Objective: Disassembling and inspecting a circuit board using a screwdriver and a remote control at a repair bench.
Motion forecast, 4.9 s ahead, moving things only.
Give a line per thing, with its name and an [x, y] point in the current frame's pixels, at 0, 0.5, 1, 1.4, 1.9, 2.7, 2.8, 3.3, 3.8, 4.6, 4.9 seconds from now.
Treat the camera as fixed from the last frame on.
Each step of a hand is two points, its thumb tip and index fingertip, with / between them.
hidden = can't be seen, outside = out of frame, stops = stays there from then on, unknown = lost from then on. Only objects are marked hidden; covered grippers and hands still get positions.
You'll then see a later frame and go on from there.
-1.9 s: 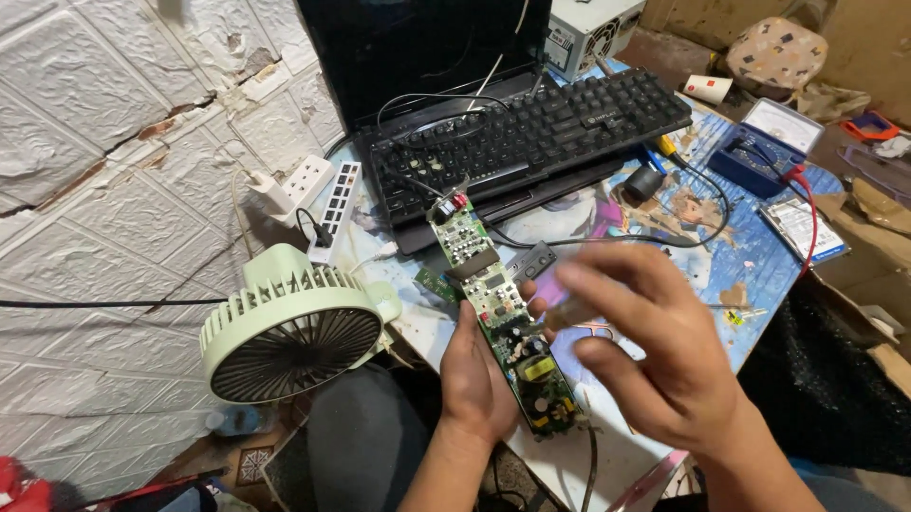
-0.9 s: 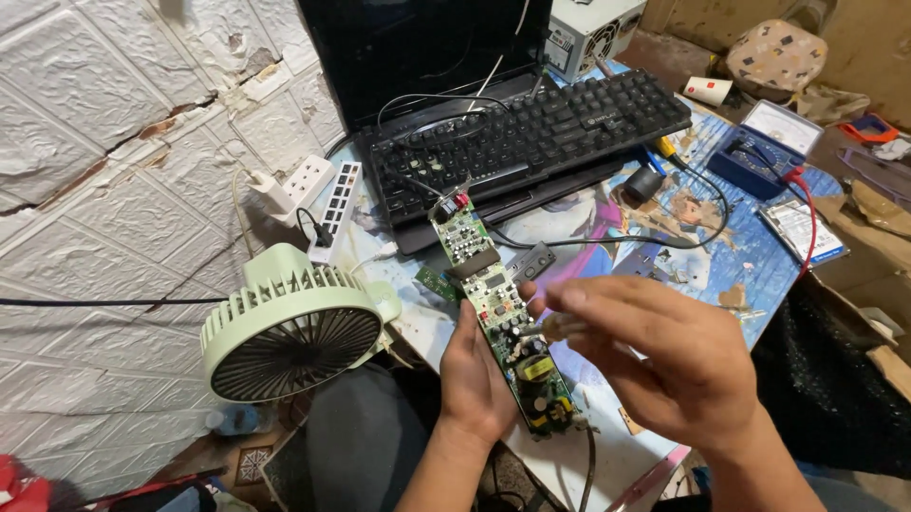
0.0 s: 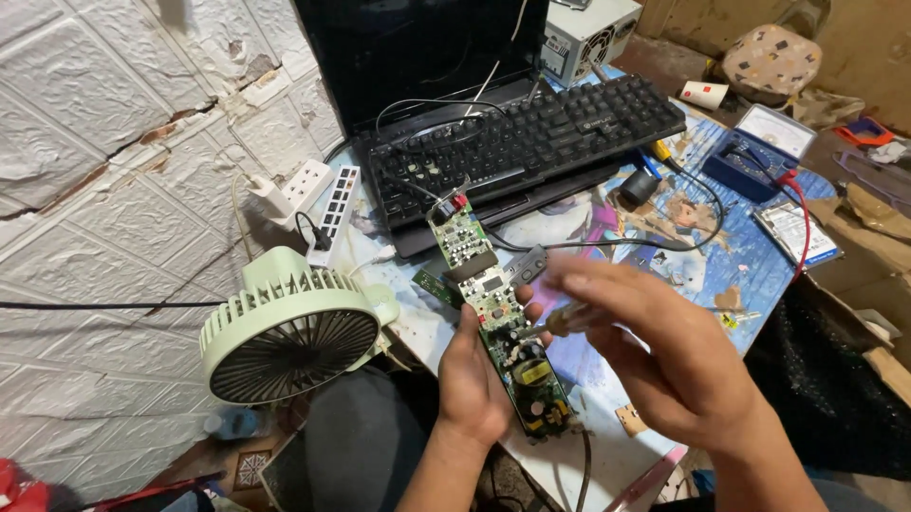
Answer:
green circuit board with metal end plate: [497, 313] [499, 314] [500, 312] [501, 311] [500, 312] [503, 311] [502, 310] [502, 314] [501, 310] [507, 314] [546, 331]
large amber-handled screwdriver: [564, 321] [563, 331] [570, 322] [569, 329] [567, 334] [574, 329] [573, 328] [575, 335] [571, 335] [634, 362] [747, 331]
left hand: [467, 304]/[517, 290] [470, 304]/[526, 292] [469, 306]/[516, 297] [472, 303]/[513, 288] [469, 305]/[511, 289] [471, 301]/[498, 291] [469, 303]/[482, 298] [467, 306]/[478, 307] [468, 306]/[478, 305] [476, 308]/[542, 302] [522, 327]/[572, 312]
right hand: [592, 342]/[568, 285] [571, 351]/[566, 303] [585, 350]/[573, 281] [594, 340]/[574, 284] [600, 337]/[572, 313] [592, 339]/[576, 300] [597, 337]/[593, 297] [587, 349]/[604, 314] [575, 350]/[596, 310] [601, 377]/[737, 324] [716, 353]/[756, 263]

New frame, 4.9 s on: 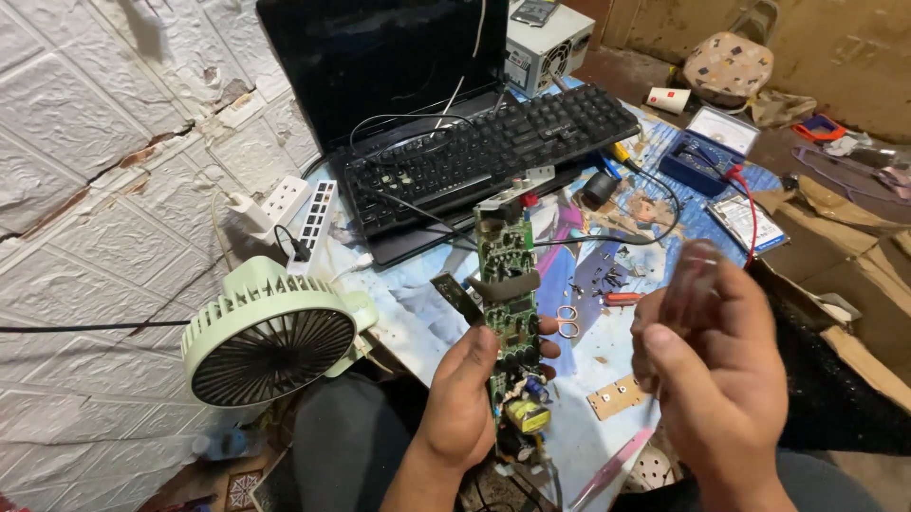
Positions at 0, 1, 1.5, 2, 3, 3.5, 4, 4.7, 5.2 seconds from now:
green circuit board with metal end plate: [511, 327] [496, 421] [531, 480] [527, 499] [481, 482] [493, 486] [497, 496] [486, 498] [496, 495]
large amber-handled screwdriver: [683, 313] [618, 421] [588, 424] [590, 442] [503, 366] [487, 379] [516, 366] stops
left hand: [487, 324]/[535, 308] [462, 442]/[498, 418] [481, 483]/[512, 448] outside/[442, 501] [513, 508]/[493, 435] [517, 504]/[506, 443] [498, 510]/[509, 450] outside/[499, 458] outside/[510, 443]
right hand: [658, 335]/[688, 252] [574, 431]/[575, 398] [579, 413]/[527, 439] [557, 436]/[543, 460] [533, 382]/[512, 353] [509, 379]/[498, 358] [675, 289]/[668, 280] [652, 273]/[641, 268] [649, 271]/[642, 268]

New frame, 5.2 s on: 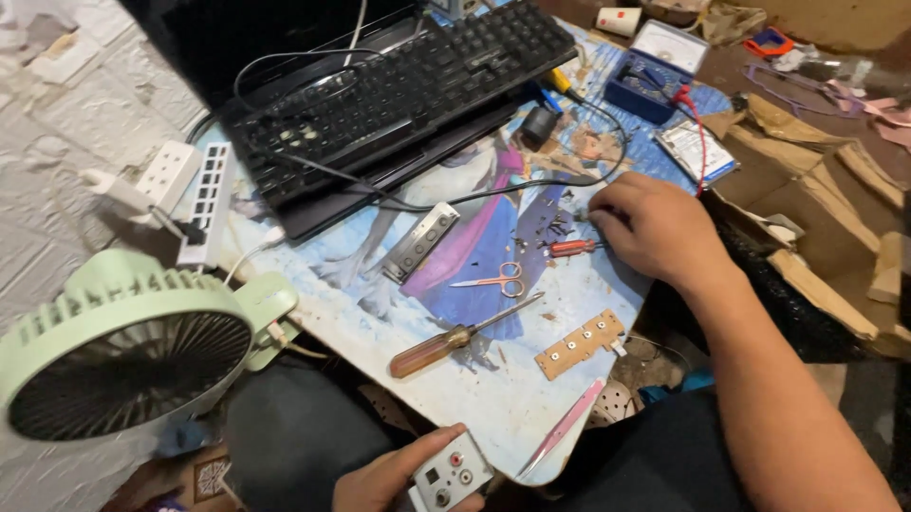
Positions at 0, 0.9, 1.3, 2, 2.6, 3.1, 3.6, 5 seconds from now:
green circuit board with metal end plate: [448, 476] [450, 496] [445, 502] [445, 502] [447, 503] [452, 497] [452, 502] [469, 493]
left hand: [477, 496]/[461, 419] [494, 494]/[463, 431] [491, 494]/[472, 464] [493, 495]/[462, 434] [489, 490]/[469, 440] [496, 499]/[466, 435] [496, 498]/[467, 432] [505, 504]/[470, 490]
right hand: [599, 217]/[592, 214] outside/[479, 494] outside/[492, 498] outside/[463, 496] outside/[464, 492] [468, 504]/[469, 501] [468, 499]/[475, 496] [504, 505]/[484, 485]

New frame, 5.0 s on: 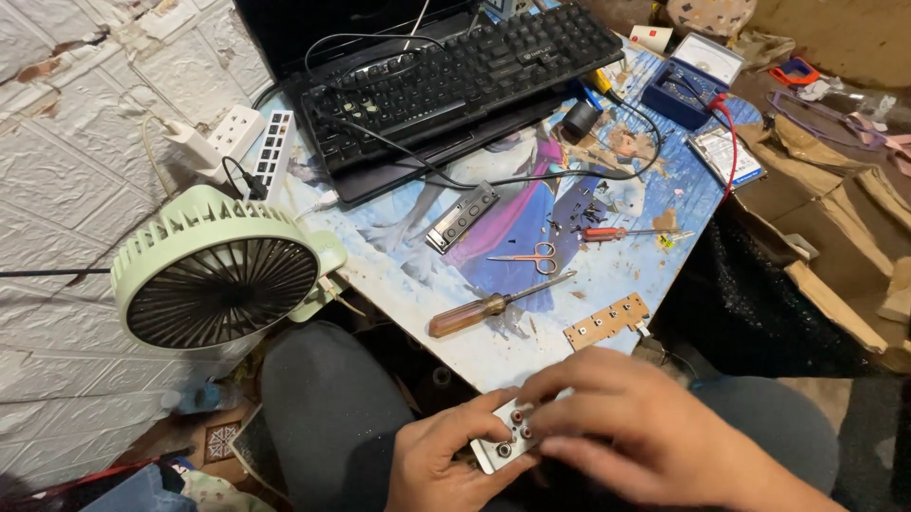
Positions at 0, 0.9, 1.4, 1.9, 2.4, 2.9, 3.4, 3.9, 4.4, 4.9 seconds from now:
small red-handled screwdriver: [622, 233] [631, 316] [641, 403] [587, 420] [572, 433] [535, 436] [511, 443] hidden hidden hidden
left hand: [539, 449]/[507, 434] [533, 446]/[503, 430] [537, 444]/[508, 429] [539, 448]/[508, 433] [538, 450]/[507, 433] [537, 450]/[512, 403] [538, 451]/[514, 430] [533, 452]/[518, 430] [531, 453]/[522, 425] [543, 452]/[535, 423]
right hand: [548, 436]/[527, 421] [668, 210]/[668, 190] [673, 408]/[682, 369] [626, 427]/[620, 394] [609, 439]/[606, 415] [583, 440]/[565, 420] [569, 456]/[541, 415] [522, 486]/[530, 434] [537, 480]/[517, 434] [548, 477]/[491, 424]

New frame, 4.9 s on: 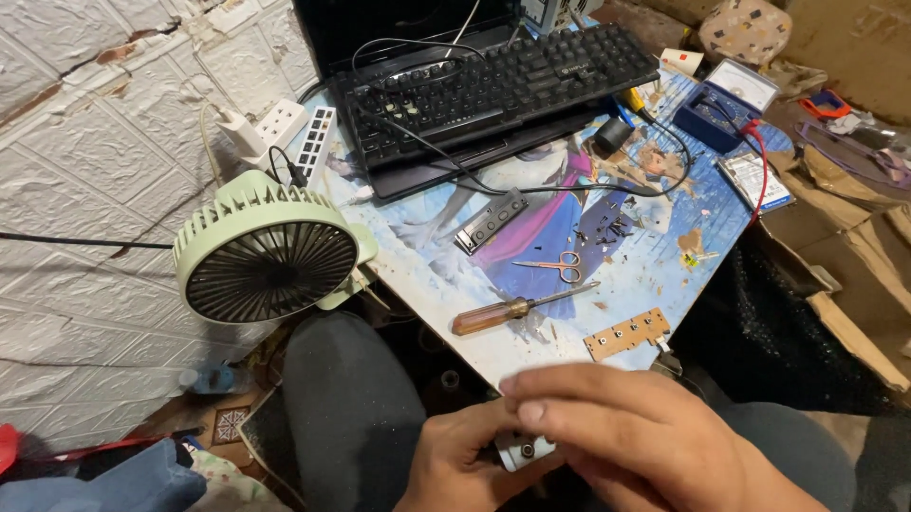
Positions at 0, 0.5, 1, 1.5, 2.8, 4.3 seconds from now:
green circuit board with metal end plate: [522, 448] [516, 447] [514, 447] [513, 444] [510, 444] [496, 436]
left hand: [564, 452]/[556, 423] [560, 450]/[544, 418] [555, 448]/[547, 418] [552, 448]/[538, 408] [556, 451]/[539, 413] [543, 434]/[525, 421]
right hand: [577, 469]/[526, 413] [564, 453]/[525, 406] [550, 463]/[501, 406] [550, 451]/[506, 405] [549, 465]/[499, 406] [551, 433]/[510, 438]

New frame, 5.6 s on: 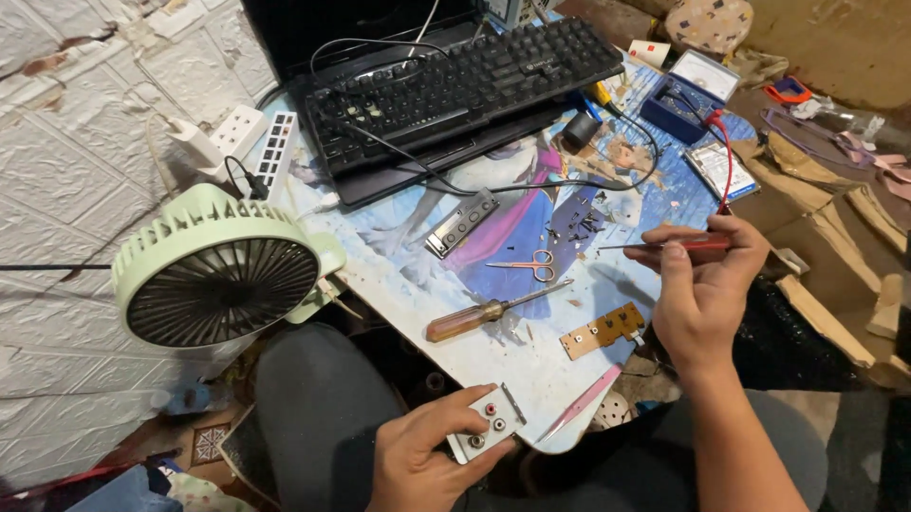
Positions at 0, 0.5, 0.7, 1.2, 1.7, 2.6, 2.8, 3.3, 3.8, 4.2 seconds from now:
small red-handled screwdriver: [666, 245] [676, 236] [678, 237] [678, 240] [677, 244] [670, 228] [661, 225] [662, 226] [663, 225] [655, 232]
left hand: [506, 435]/[485, 423] [502, 442]/[488, 415] stops
right hand: [676, 246]/[705, 229] [684, 237]/[709, 222] [683, 237]/[709, 222] [675, 242]/[707, 222] [664, 245]/[708, 224] [659, 228]/[697, 218] [652, 226]/[686, 216] [652, 226]/[686, 219] [649, 225]/[686, 221] [646, 230]/[675, 215]

